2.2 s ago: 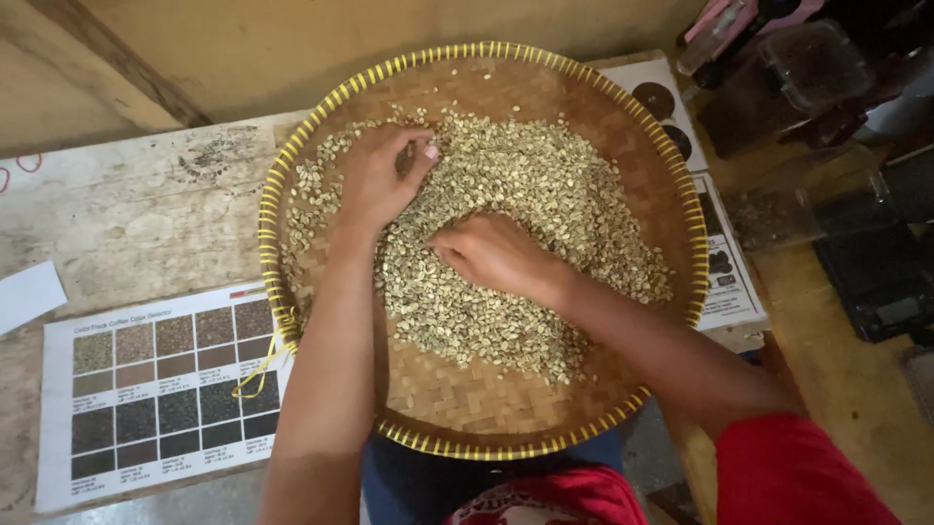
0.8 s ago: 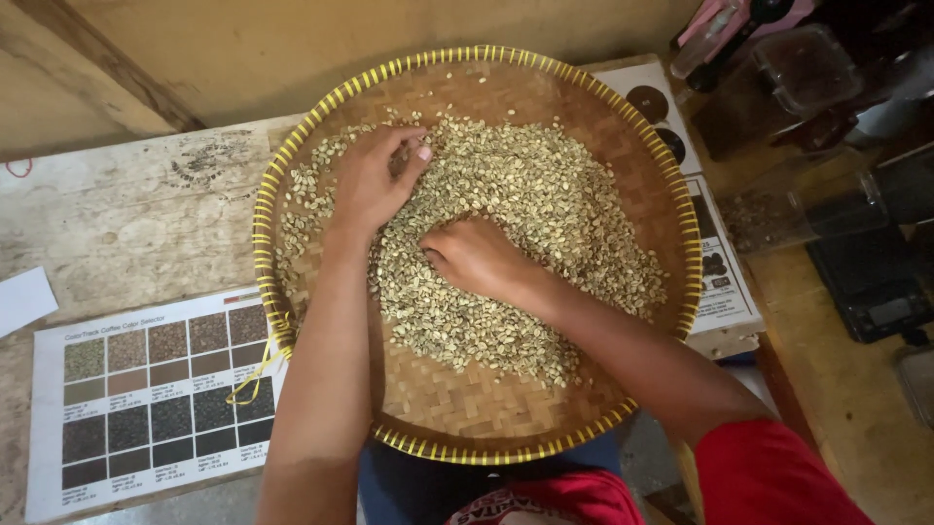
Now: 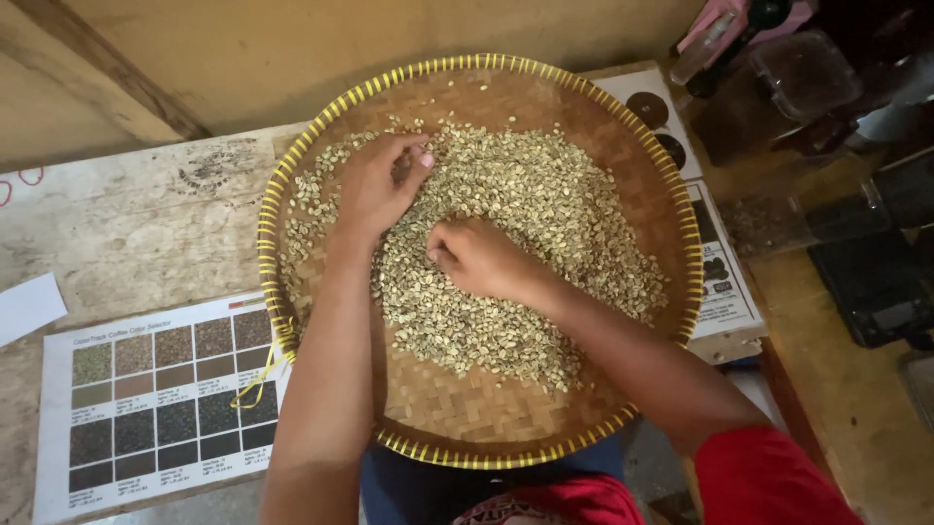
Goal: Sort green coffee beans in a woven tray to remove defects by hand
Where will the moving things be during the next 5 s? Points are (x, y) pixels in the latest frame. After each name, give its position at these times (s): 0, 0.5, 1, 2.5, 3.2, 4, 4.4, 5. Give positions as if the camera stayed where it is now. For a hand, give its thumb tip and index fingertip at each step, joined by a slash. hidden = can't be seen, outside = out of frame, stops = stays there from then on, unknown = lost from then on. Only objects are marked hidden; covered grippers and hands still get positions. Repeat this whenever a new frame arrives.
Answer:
left hand: (429, 165)/(426, 143) (428, 164)/(423, 144) (428, 163)/(423, 143) (428, 161)/(424, 142) (430, 164)/(427, 145) (428, 163)/(427, 145) (431, 166)/(427, 147) (410, 155)/(404, 134)
right hand: (438, 257)/(433, 257) (450, 216)/(436, 223) (450, 215)/(443, 227) (476, 224)/(468, 227) (475, 202)/(445, 203) (809, 143)/(785, 145) (848, 178)/(816, 164) (457, 414)/(399, 404)

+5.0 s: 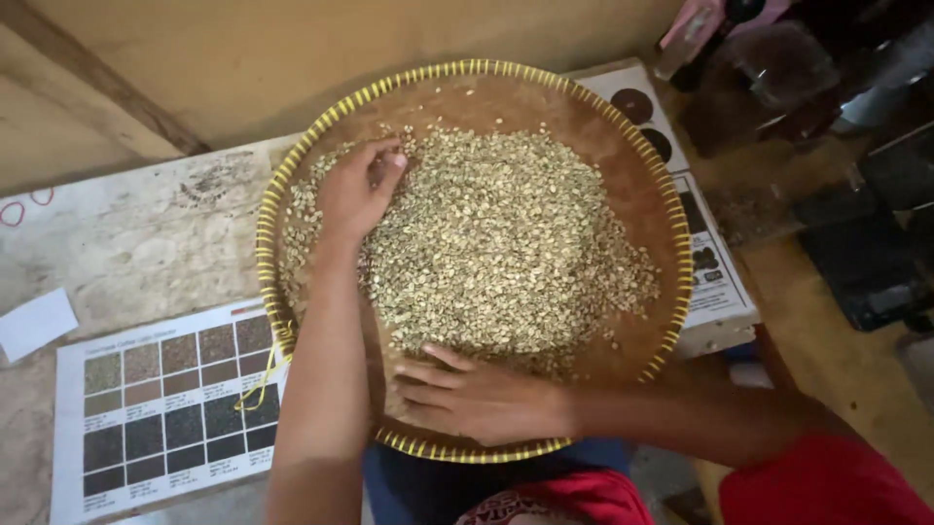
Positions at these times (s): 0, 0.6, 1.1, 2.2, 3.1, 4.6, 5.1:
pile of green coffee beans: (489, 245) (493, 233) (505, 232) (509, 249) (497, 242) (497, 242) (506, 235)
left hand: (403, 164)/(396, 144) (387, 156)/(381, 136) (336, 151)/(329, 135) (539, 232)/(546, 189) (470, 213)/(483, 186) (474, 203)/(480, 176) (425, 178)/(425, 148)
right hand: (455, 415)/(396, 406) (440, 285)/(423, 256) (340, 292)/(335, 264) (561, 176)/(545, 159) (498, 264)/(496, 263) (519, 244)/(514, 236) (489, 275)/(482, 282)

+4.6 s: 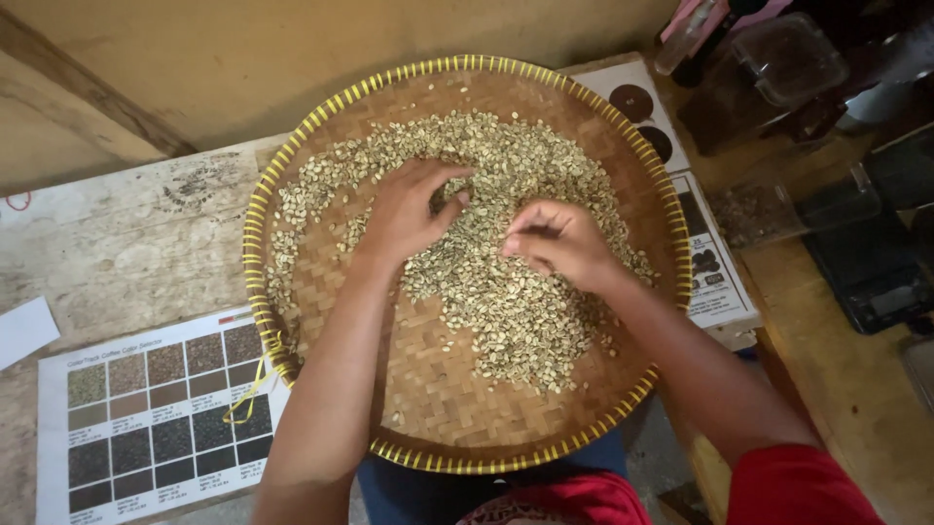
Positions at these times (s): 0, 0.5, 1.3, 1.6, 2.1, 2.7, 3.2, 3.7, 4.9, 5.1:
left hand: (469, 201)/(475, 173) (418, 176)/(417, 145) (404, 168)/(401, 141) (478, 191)/(482, 163) (473, 248)/(480, 238) (528, 253)/(525, 224) (424, 174)/(412, 146) (521, 233)/(528, 208) (411, 162)/(451, 170) (344, 148)/(382, 147)
right hand: (516, 243)/(511, 235) (485, 276)/(478, 283) (466, 307)/(479, 307) (518, 212)/(511, 207) (540, 200)/(537, 202) (541, 199)/(538, 204) (534, 203)/(532, 210) (533, 206)/(532, 212) (533, 207)/(533, 216) (521, 217)/(520, 225)

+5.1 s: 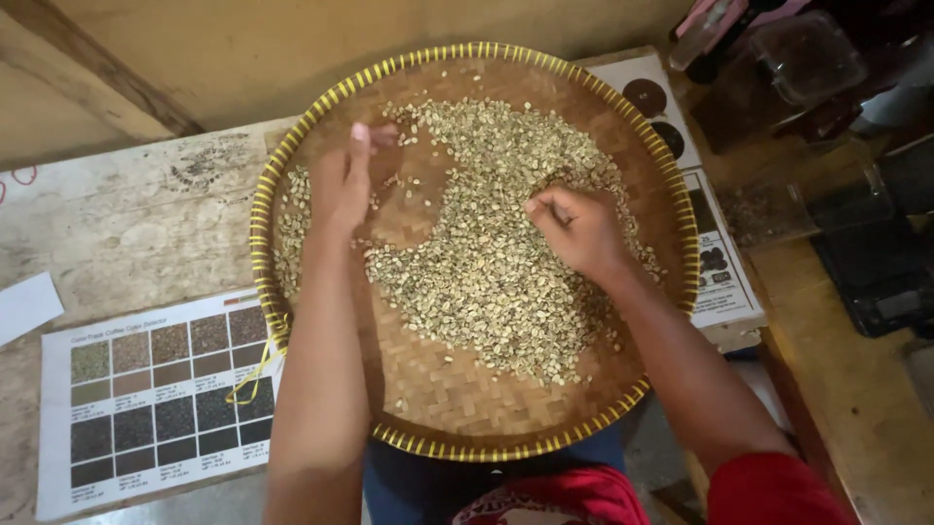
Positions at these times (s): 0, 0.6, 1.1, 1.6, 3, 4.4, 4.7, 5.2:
pile of green coffee beans: (508, 245) (523, 230) stops
left hand: (356, 130)/(394, 132) (280, 124)/(331, 113) (266, 125)/(324, 106) (272, 124)/(325, 107) (281, 123)/(327, 106) (289, 117)/(329, 104) stops
right hand: (531, 207)/(529, 215) (381, 278)/(387, 278) (403, 277)/(417, 294) (428, 307)/(418, 311) (433, 300)/(430, 321) (422, 303)/(412, 321) (412, 333)/(409, 335) (426, 342)/(437, 343)

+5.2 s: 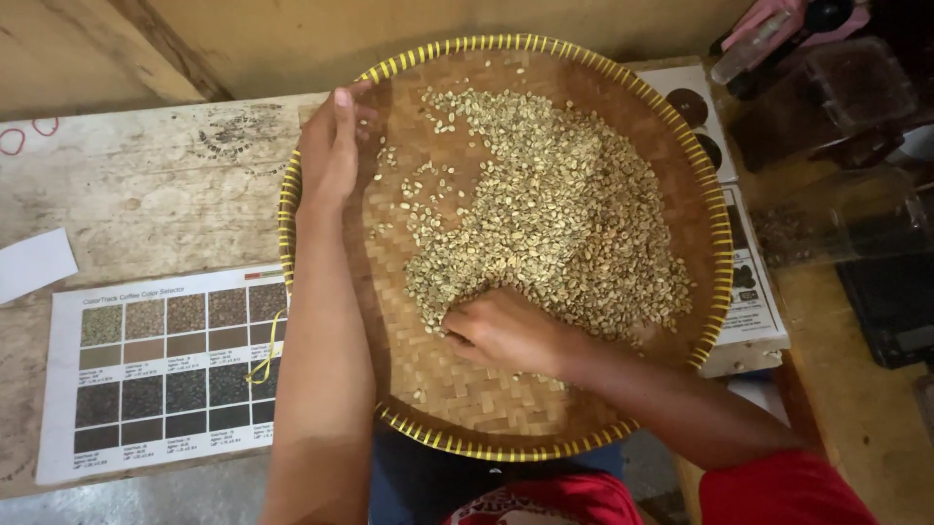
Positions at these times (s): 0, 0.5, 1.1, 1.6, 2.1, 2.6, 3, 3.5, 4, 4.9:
right hand: (447, 336)/(457, 338) (472, 323)/(459, 340) (451, 336)/(457, 342) (449, 337)/(447, 338) (466, 309)/(476, 318) (509, 282)/(538, 313) (735, 238)/(735, 233) (854, 170)/(858, 199) (490, 410)/(457, 380) (448, 324)/(426, 282)

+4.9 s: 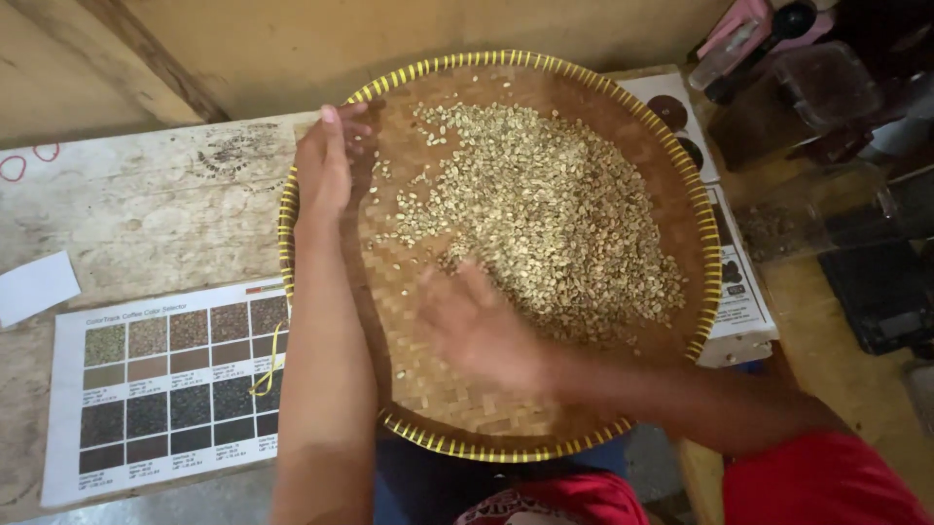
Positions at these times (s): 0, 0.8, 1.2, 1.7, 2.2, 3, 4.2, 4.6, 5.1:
pile of green coffee beans: (547, 226) (571, 237) (561, 222) (562, 232) (563, 224) (572, 226) (546, 241) (544, 239) (543, 247)
left hand: (322, 110)/(362, 109) (318, 111)/(360, 107) (295, 110)/(348, 100) (308, 114)/(354, 107) (298, 113)/(349, 106) (292, 111)/(345, 104) (304, 109)/(355, 108) (308, 111)/(358, 108) (538, 204)/(542, 186)
right hand: (448, 332)/(425, 292) (442, 205)/(450, 171) (340, 277)/(328, 237) (377, 169)/(396, 130) (391, 242)/(384, 216) (364, 188)/(365, 142) (550, 208)/(548, 172) (510, 248)/(494, 215) (545, 205)/(540, 193)

